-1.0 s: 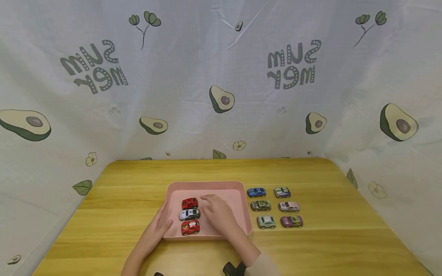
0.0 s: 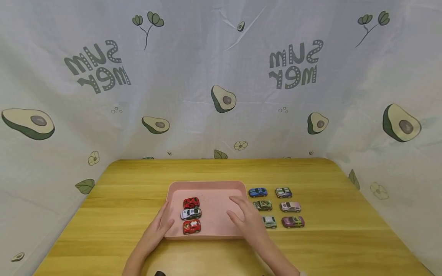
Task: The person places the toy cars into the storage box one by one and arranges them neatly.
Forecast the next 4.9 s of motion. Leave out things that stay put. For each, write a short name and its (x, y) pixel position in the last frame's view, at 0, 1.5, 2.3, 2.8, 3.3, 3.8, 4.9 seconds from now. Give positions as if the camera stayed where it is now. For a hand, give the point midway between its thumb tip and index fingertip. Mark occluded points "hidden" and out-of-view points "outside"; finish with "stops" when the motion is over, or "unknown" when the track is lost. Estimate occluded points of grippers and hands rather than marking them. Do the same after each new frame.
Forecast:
purple toy car: (293, 222) (293, 222) (295, 216) (282, 207) (252, 206) (226, 211) (214, 227)
right hand: (236, 206) (302, 219) (304, 217) (290, 208) (260, 208) (234, 213) (220, 228)

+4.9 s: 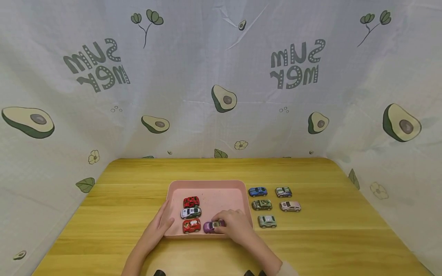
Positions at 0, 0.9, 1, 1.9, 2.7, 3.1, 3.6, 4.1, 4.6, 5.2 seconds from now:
pink and white toy car: (290, 206) (290, 206) (290, 206) (290, 206) (290, 206) (290, 206) (289, 204) (279, 198) (249, 196) (219, 207)
right hand: (220, 228) (230, 213) (233, 211) (274, 201) (295, 204) (295, 206) (295, 205) (285, 199) (255, 197) (224, 208)

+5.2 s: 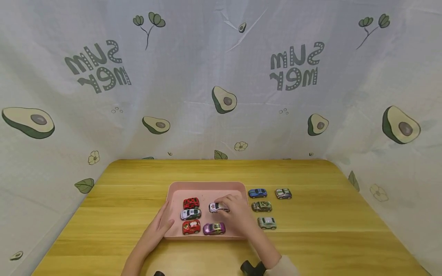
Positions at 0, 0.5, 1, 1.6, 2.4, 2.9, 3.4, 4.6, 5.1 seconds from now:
white, green and blue toy car: (283, 194) (283, 194) (283, 194) (283, 194) (283, 194) (284, 194) (285, 195) (251, 190) (221, 196)
right hand: (224, 209) (220, 213) (223, 211) (253, 195) (291, 191) (293, 193) (295, 196) (260, 191) (229, 198)

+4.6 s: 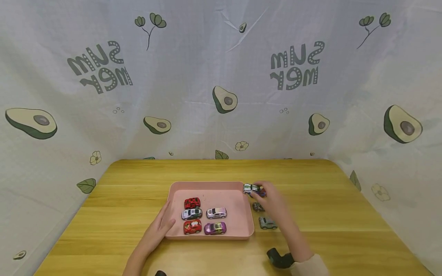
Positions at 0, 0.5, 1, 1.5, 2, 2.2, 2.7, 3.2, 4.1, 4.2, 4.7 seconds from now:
white, green and blue toy car: (252, 189) (222, 196) (217, 198) stops
right hand: (261, 190) (230, 197) (224, 200) (226, 199) (235, 197) (239, 198) (254, 204) (271, 216) (278, 226) (278, 227) (280, 220)

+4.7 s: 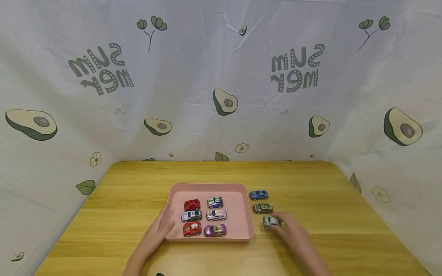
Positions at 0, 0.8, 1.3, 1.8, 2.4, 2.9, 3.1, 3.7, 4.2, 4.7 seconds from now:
pale gray-green toy car: (272, 222) (246, 217) (239, 225) stops
green camouflage toy car: (262, 209) (262, 209) (262, 209) (262, 209) (262, 209) (262, 209) (262, 209) (263, 207) (267, 203) (263, 198)
right hand: (280, 222) (253, 218) (246, 227) (246, 230) (258, 211) (270, 202) (272, 202) (274, 208) (277, 204) (273, 199)

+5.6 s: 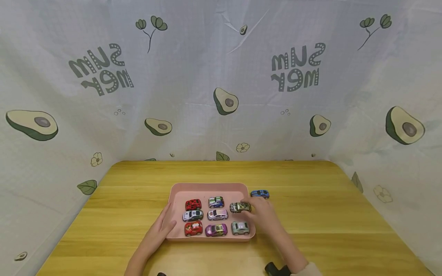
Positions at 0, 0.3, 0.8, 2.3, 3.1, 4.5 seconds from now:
blue toy car: (260, 194) (260, 194) (260, 194) (260, 194) (261, 194) (244, 196)
right hand: (250, 208) (248, 212) (248, 215) (269, 191) (270, 194) (253, 197)

